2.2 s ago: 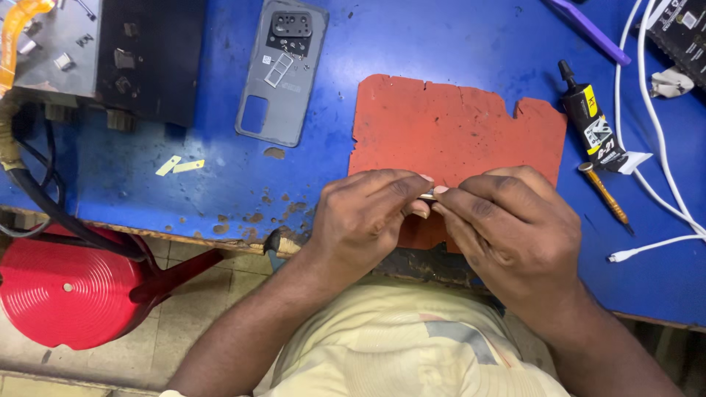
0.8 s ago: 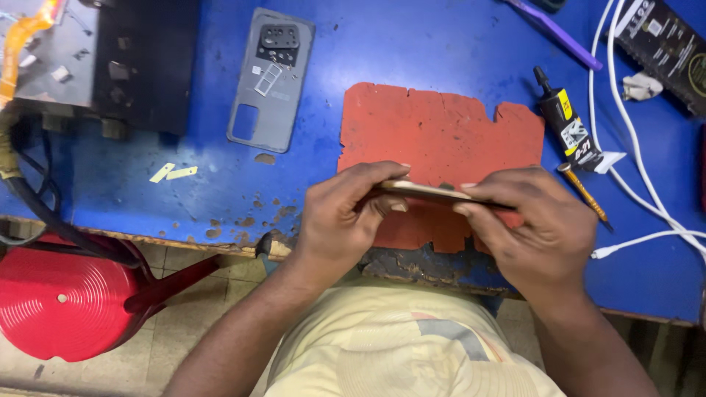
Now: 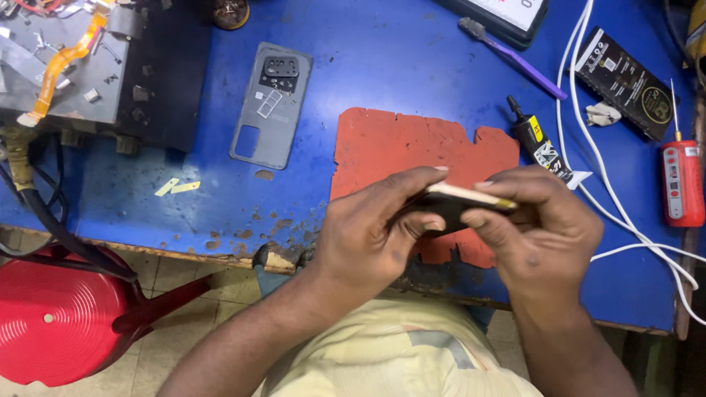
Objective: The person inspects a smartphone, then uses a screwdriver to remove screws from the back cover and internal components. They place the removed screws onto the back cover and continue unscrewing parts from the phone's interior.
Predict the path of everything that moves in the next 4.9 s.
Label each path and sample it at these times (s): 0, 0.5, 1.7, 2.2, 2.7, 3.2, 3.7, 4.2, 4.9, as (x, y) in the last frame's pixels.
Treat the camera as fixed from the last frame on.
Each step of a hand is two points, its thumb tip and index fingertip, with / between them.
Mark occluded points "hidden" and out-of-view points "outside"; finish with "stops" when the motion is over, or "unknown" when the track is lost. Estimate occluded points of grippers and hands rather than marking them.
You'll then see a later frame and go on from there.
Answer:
Oppo smartphone: (455, 206) (451, 206) (409, 222) (392, 223) (389, 222) (416, 225) (436, 235) (439, 214) (423, 216)
left hand: (434, 212)/(435, 174) (408, 216)/(413, 194) (352, 229)/(375, 210) (356, 232)/(373, 209) (358, 228)/(380, 206) (388, 228)/(415, 210) (393, 235)/(434, 204) (398, 229)/(416, 199) (390, 219)/(395, 198)
right hand: (471, 211)/(490, 184) (480, 200)/(497, 171) (436, 226)/(439, 218) (413, 228)/(415, 217) (403, 236)/(406, 218) (439, 239)/(460, 207) (453, 244)/(465, 226) (448, 231)/(463, 197) (478, 220)/(494, 205)

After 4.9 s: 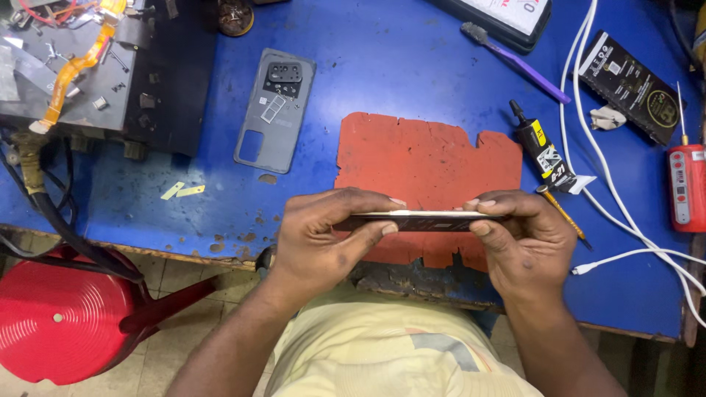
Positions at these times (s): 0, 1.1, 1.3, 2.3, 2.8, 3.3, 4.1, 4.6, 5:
Oppo smartphone: (425, 221) (408, 233) (406, 232) (398, 237) (399, 236) (420, 186) (426, 133) (425, 140) (423, 142)
left hand: (392, 223)/(397, 203) (387, 223)/(389, 204) (389, 223)/(391, 207) (389, 217)/(383, 193) (390, 219)/(384, 192) (417, 164)/(411, 136) (432, 94)/(442, 62) (430, 102)/(441, 70) (428, 106)/(437, 81)
right hand: (479, 224)/(493, 208) (429, 243)/(430, 206) (428, 244)/(425, 214) (427, 244)/(423, 210) (428, 245)/(424, 210) (450, 199)/(453, 162) (458, 157)/(467, 123) (456, 163)/(464, 130) (454, 164)/(461, 130)

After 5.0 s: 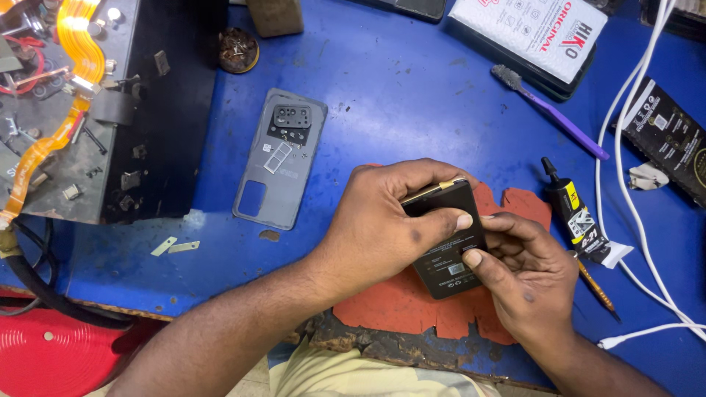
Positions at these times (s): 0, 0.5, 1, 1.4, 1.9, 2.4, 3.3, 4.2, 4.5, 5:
Oppo smartphone: (445, 238) (444, 239) (457, 230) (473, 219) (493, 249) (489, 257) (457, 219) (489, 228) (492, 232) (485, 202)
left hand: (456, 217)/(468, 188) (458, 217)/(469, 185) (464, 189)/(471, 147) (466, 202)/(473, 163) (491, 241)/(502, 204) (490, 242)/(499, 212) (449, 175)/(451, 150) (491, 259)/(484, 127) (494, 268)/(487, 131) (433, 156)/(438, 106)
right hand: (475, 256)/(486, 222) (473, 256)/(483, 221) (469, 255)/(478, 212) (477, 243)/(496, 206) (519, 238)/(532, 208) (519, 242)/(529, 220) (462, 246)/(464, 191) (504, 247)/(483, 168) (505, 252)/(486, 172) (493, 240)/(528, 159)

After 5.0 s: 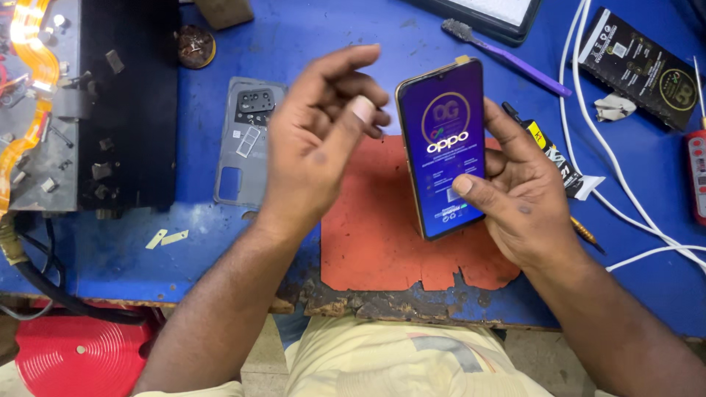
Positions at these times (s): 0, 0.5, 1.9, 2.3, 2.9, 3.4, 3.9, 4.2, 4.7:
Oppo smartphone: (445, 149) (455, 141) (441, 147) (449, 148) (433, 176) (413, 211) (422, 209) (418, 209) (436, 223)
gray phone back cover: (249, 141) (249, 141) (249, 141) (249, 141) (249, 141) (266, 144) (275, 101) (301, 106) (418, 142)
SIM card tray: (248, 141) hidden (390, 125) (378, 139) hidden hidden hidden hidden hidden
gold precision screwdriver: (580, 228) (580, 228) (580, 228) (580, 228) (580, 228) (580, 228) (580, 228) (580, 228) (573, 192)
left hand: (371, 103)/(368, 57) (245, 84)/(239, 80) (384, 123)/(390, 117) (378, 146)/(395, 103) (372, 186)/(383, 90) (275, 97)/(241, 70) (293, 130)/(259, 57) (308, 138)/(297, 48) (404, 172)/(448, 100)
right hand: (456, 182)/(479, 101) (455, 174)/(480, 92) (446, 175)/(462, 101) (451, 181)/(474, 102) (447, 199)/(457, 121) (440, 221)/(427, 205) (447, 240)/(435, 215) (439, 250)/(435, 227) (576, 198)/(586, 188)

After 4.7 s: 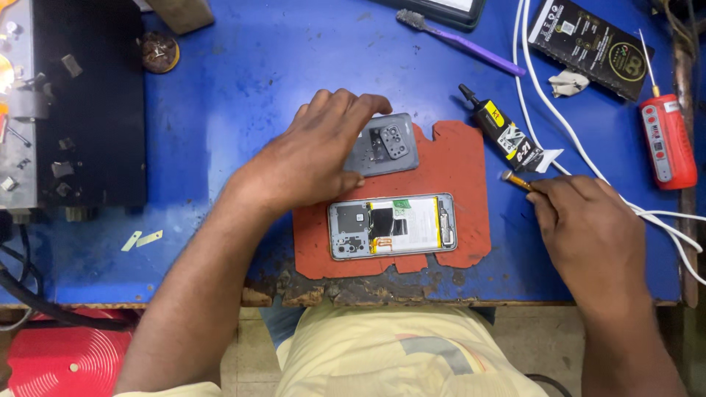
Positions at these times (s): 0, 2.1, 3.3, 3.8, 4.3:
gold precision screwdriver: (527, 187) (385, 208) (382, 219) (391, 219) (456, 164)
left hand: (353, 182)/(385, 106) (332, 80)/(322, 84) (332, 88)/(324, 99) unknown
right hand: (531, 193)/(539, 183) (389, 220)/(392, 184) (389, 229)/(390, 197) (403, 222)/(410, 190) (462, 170)/(490, 127)

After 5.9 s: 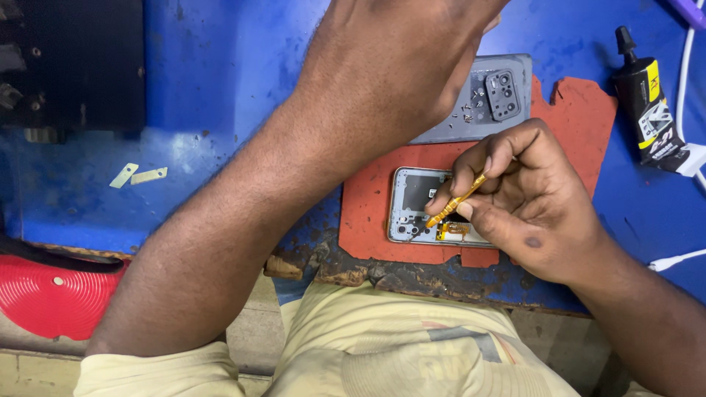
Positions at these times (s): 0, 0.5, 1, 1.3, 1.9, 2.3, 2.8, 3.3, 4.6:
gold precision screwdriver: (461, 197) (455, 219) (450, 234) (446, 244) (439, 264) (431, 266) (493, 219) (573, 158) (533, 233)
right hand: (470, 207)/(493, 173) (478, 230)/(500, 201) (441, 303)/(440, 284) (452, 302)/(460, 294) (431, 281)/(451, 269) (433, 295)/(437, 275) (440, 298)/(436, 275) (526, 167)/(590, 126) (510, 245)/(569, 218)

